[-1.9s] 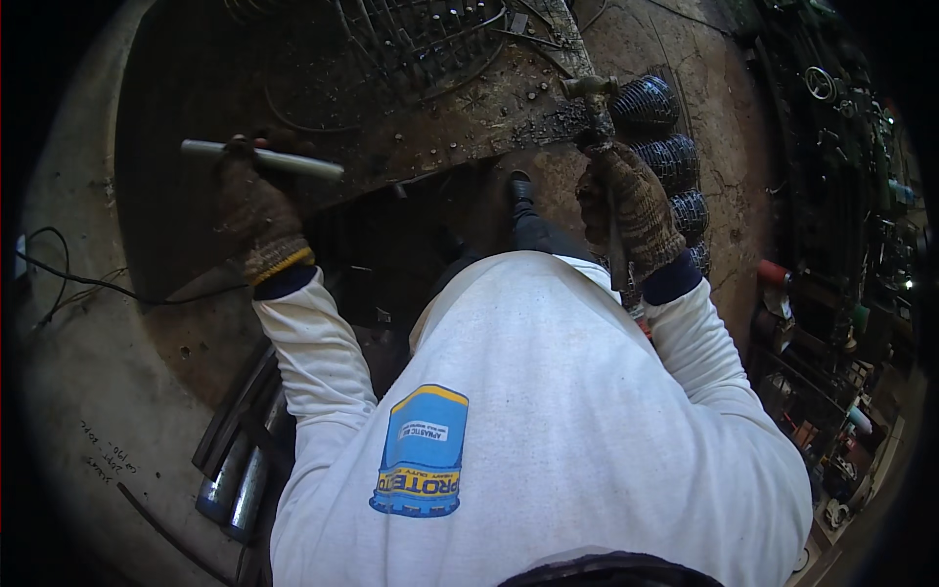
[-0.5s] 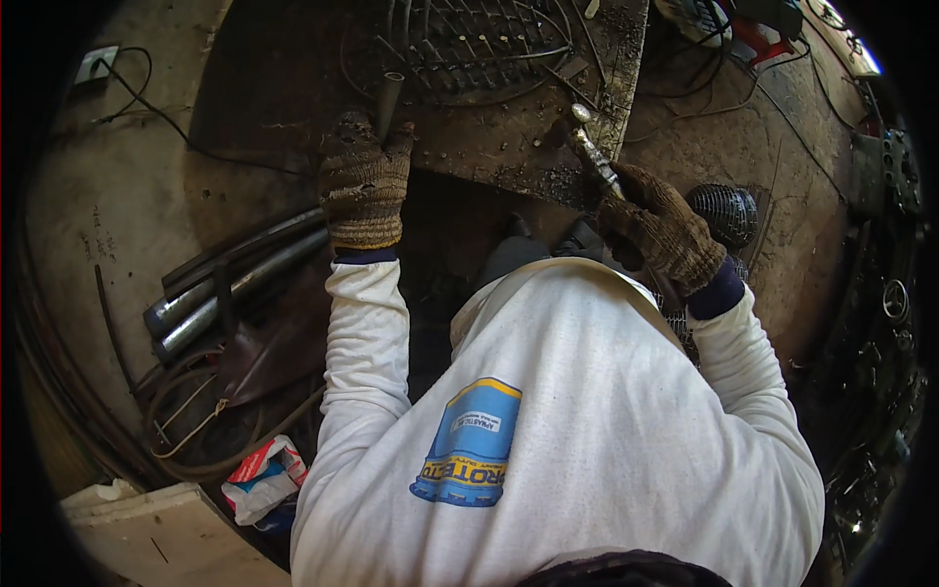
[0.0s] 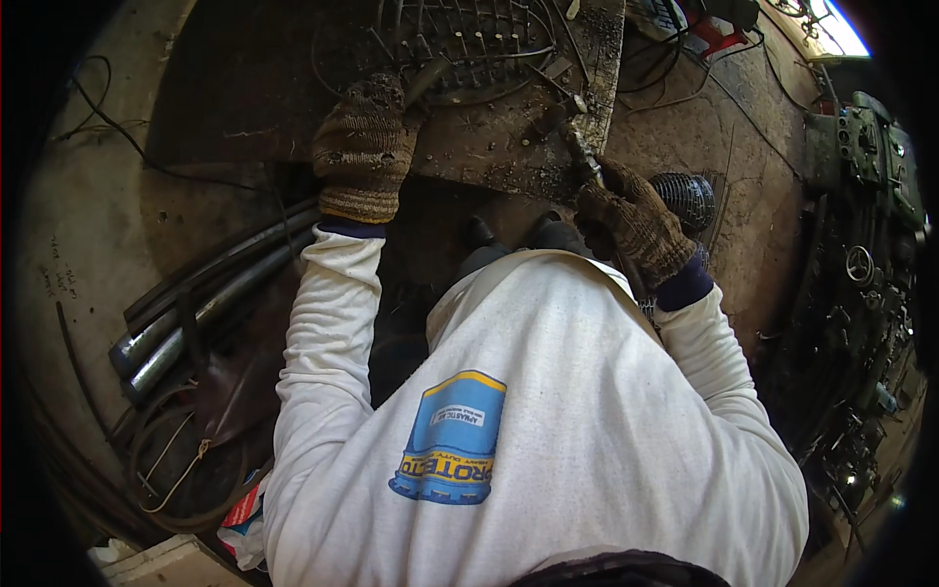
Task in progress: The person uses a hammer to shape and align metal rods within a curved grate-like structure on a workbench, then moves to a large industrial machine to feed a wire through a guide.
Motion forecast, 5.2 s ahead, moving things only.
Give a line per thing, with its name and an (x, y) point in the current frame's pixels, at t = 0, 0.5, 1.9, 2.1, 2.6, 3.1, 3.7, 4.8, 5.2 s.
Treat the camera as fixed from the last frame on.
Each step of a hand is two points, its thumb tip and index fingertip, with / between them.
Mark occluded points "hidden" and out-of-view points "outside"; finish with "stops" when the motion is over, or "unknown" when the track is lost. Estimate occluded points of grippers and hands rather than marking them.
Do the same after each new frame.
short silver metal pipe: (412, 91) (361, 105) (295, 183) (309, 220) (342, 277) (327, 209) outside outside (340, 10)
metal-handled ball-peen hammer: (593, 169) (597, 159) (595, 159) (610, 162) (636, 109) (633, 21) outside outside outside
left hand: (422, 107)/(386, 86) (391, 118)/(349, 109) (313, 138)/(275, 167) (287, 205)/(282, 214) (302, 290)/(308, 278) (288, 221)/(296, 215) outside outside outside/(327, 10)
right hand: (583, 194)/(576, 170) (598, 181)/(580, 165) (600, 181)/(574, 167) (620, 186)/(589, 163) (648, 136)/(623, 120) (645, 41)/(627, 38) outside/(594, 0) outside outside

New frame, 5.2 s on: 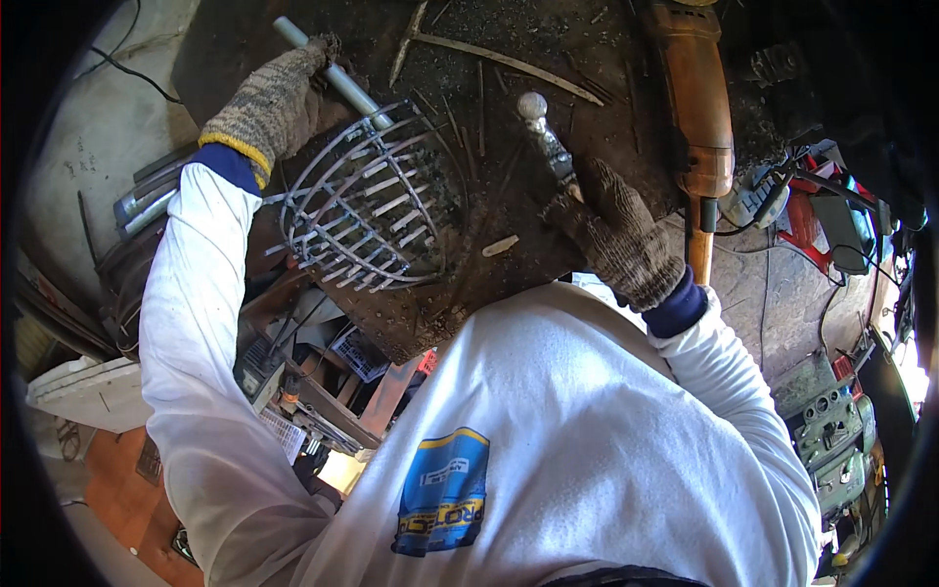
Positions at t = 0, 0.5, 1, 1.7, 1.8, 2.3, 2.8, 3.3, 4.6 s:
metal-handled ball-peen hammer: (568, 179) (572, 171) (558, 164) (519, 142) (513, 156) (475, 178) (472, 173) (505, 149) (585, 159)
left hand: (311, 50)/(324, 60) (343, 36)/(347, 44) (337, 51)/(341, 59) (356, 60)/(349, 65) (360, 39)/(361, 56) (337, 48)/(332, 57) (342, 44)/(339, 55) (352, 45)/(350, 59) (342, 49)/(342, 57)
right hand: (560, 204)/(566, 178) (555, 201)/(562, 166) (545, 186)/(539, 169) (501, 137)/(493, 142) (505, 148)/(494, 155) (495, 167)/(461, 174) (450, 178)/(449, 166) (490, 154)/(469, 159) (561, 184)/(575, 145)

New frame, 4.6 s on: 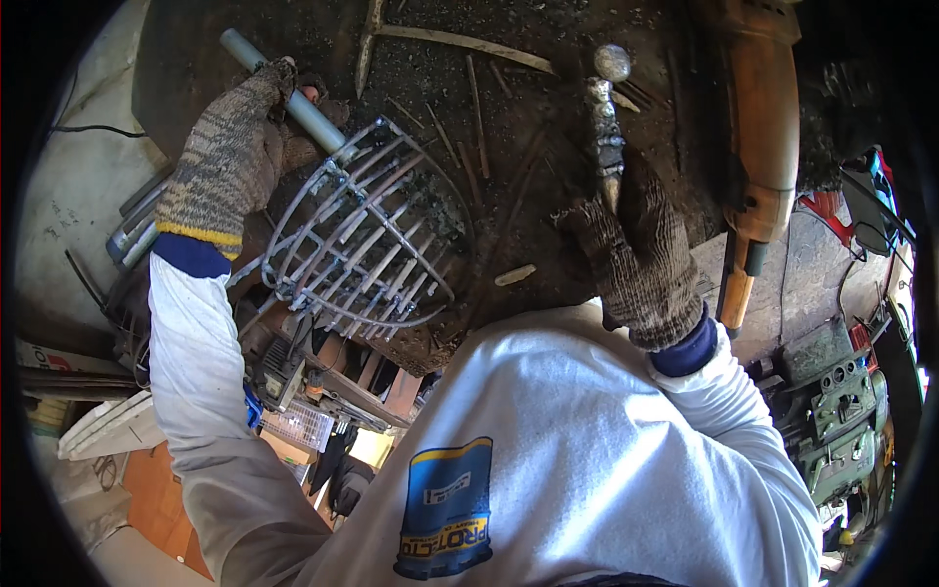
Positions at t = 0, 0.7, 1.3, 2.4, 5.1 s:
short silver metal pipe: (286, 94) (292, 90) (290, 71) (289, 73) (312, 71)
metal-handled ball-peen hammer: (610, 173) (602, 171) (552, 202) (475, 206) (480, 200)
left hand: (286, 64)/(291, 71) (289, 65)/(292, 70) (288, 42)/(293, 57) (290, 46)/(300, 61) (306, 49)/(313, 58)
right hand: (582, 209)/(596, 151) (580, 200)/(557, 179) (541, 217)/(510, 209) (509, 241)/(482, 231) (458, 219)/(450, 218)

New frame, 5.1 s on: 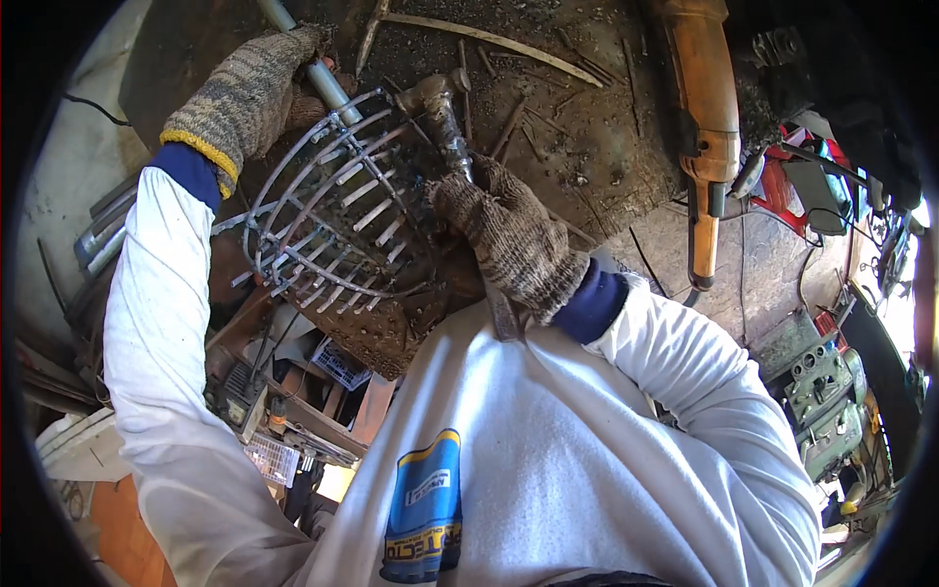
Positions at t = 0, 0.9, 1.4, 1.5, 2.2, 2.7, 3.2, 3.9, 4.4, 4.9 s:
short silver metal pipe: (311, 59) (221, 44) (216, 379) (258, 374) (344, 310) (364, 329) stops
metal-handled ball-peen hammer: (462, 173) (565, 125) (582, 172) stops
left hand: (313, 34)/(314, 46) (230, 15)/(227, 30) (205, 356)/(186, 338) (263, 358)/(243, 348) (348, 308)/(309, 303) (348, 241)/(312, 226) (374, 91)/(353, 63) (347, 68)/(306, 62) (415, 258)/(390, 243) (374, 310)/(353, 307)
right hand: (446, 181)/(435, 189) (558, 179)/(574, 123) (581, 208)/(584, 146) (582, 230)/(578, 161) (563, 369)/(561, 323) (635, 296)/(629, 272) (674, 256)/(675, 227) (676, 238)/(675, 214) (677, 229)/(675, 204) (694, 247)/(692, 221)

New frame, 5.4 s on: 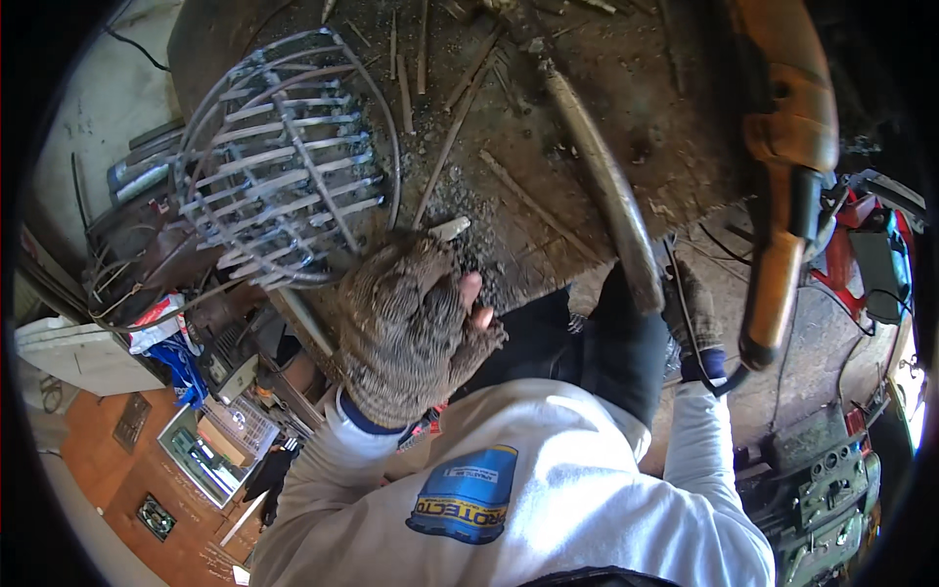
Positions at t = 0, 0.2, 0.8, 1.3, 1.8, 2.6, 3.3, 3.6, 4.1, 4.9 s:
short silver metal pipe: (298, 318) (298, 318) (298, 318) (298, 318) (298, 318) (288, 287) outside outside outside outside
metal-handled ball-peen hammer: (581, 132) (581, 132) (581, 132) (581, 132) (581, 132) (581, 132) (572, 108) (589, 125) (436, 155) (432, 165)
left hand: (476, 315)/(476, 274) (470, 321)/(455, 287) (492, 321)/(448, 271) (491, 319)/(445, 271) (444, 324)/(423, 312) (299, 275)/(277, 241) outside outside outside outside
right hand: (661, 292)/(671, 268) (617, 301)/(627, 277) (620, 276)/(631, 262) (620, 275)/(630, 261) (631, 312)/(644, 291) (593, 449)/(606, 378) (595, 154)/(628, 104) (573, 168)/(611, 118) (414, 183)/(412, 185) (400, 180)/(403, 182)

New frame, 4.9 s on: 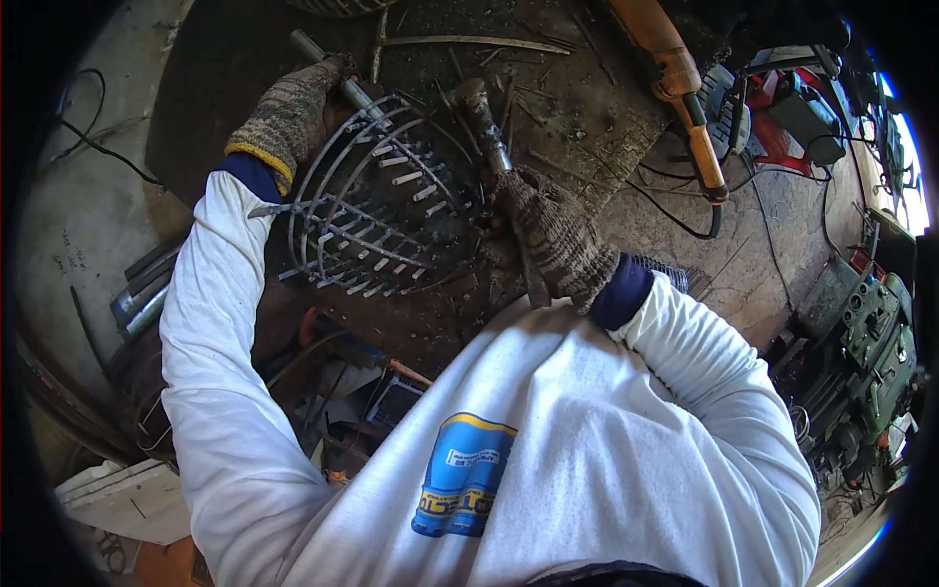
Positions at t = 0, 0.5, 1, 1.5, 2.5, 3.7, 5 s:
short silver metal pipe: (339, 78) (343, 74) (331, 77) (332, 77) (327, 78) (320, 85) (319, 84)
metal-handled ball-peen hammer: (503, 169) (509, 146) (476, 167) (509, 137) (506, 149) (496, 159) (520, 157)
left hand: (339, 66)/(341, 72) (342, 65)/(346, 69) (339, 65)/(338, 70) (340, 87)/(342, 72) (328, 76)/(325, 73) (327, 82)/(325, 80) (321, 70)/(323, 78)
right hand: (494, 180)/(481, 189) (505, 152)/(491, 155) (465, 182)/(452, 172) (511, 143)/(497, 150) (529, 138)/(500, 140) (488, 169)/(476, 184) (509, 166)/(489, 177)

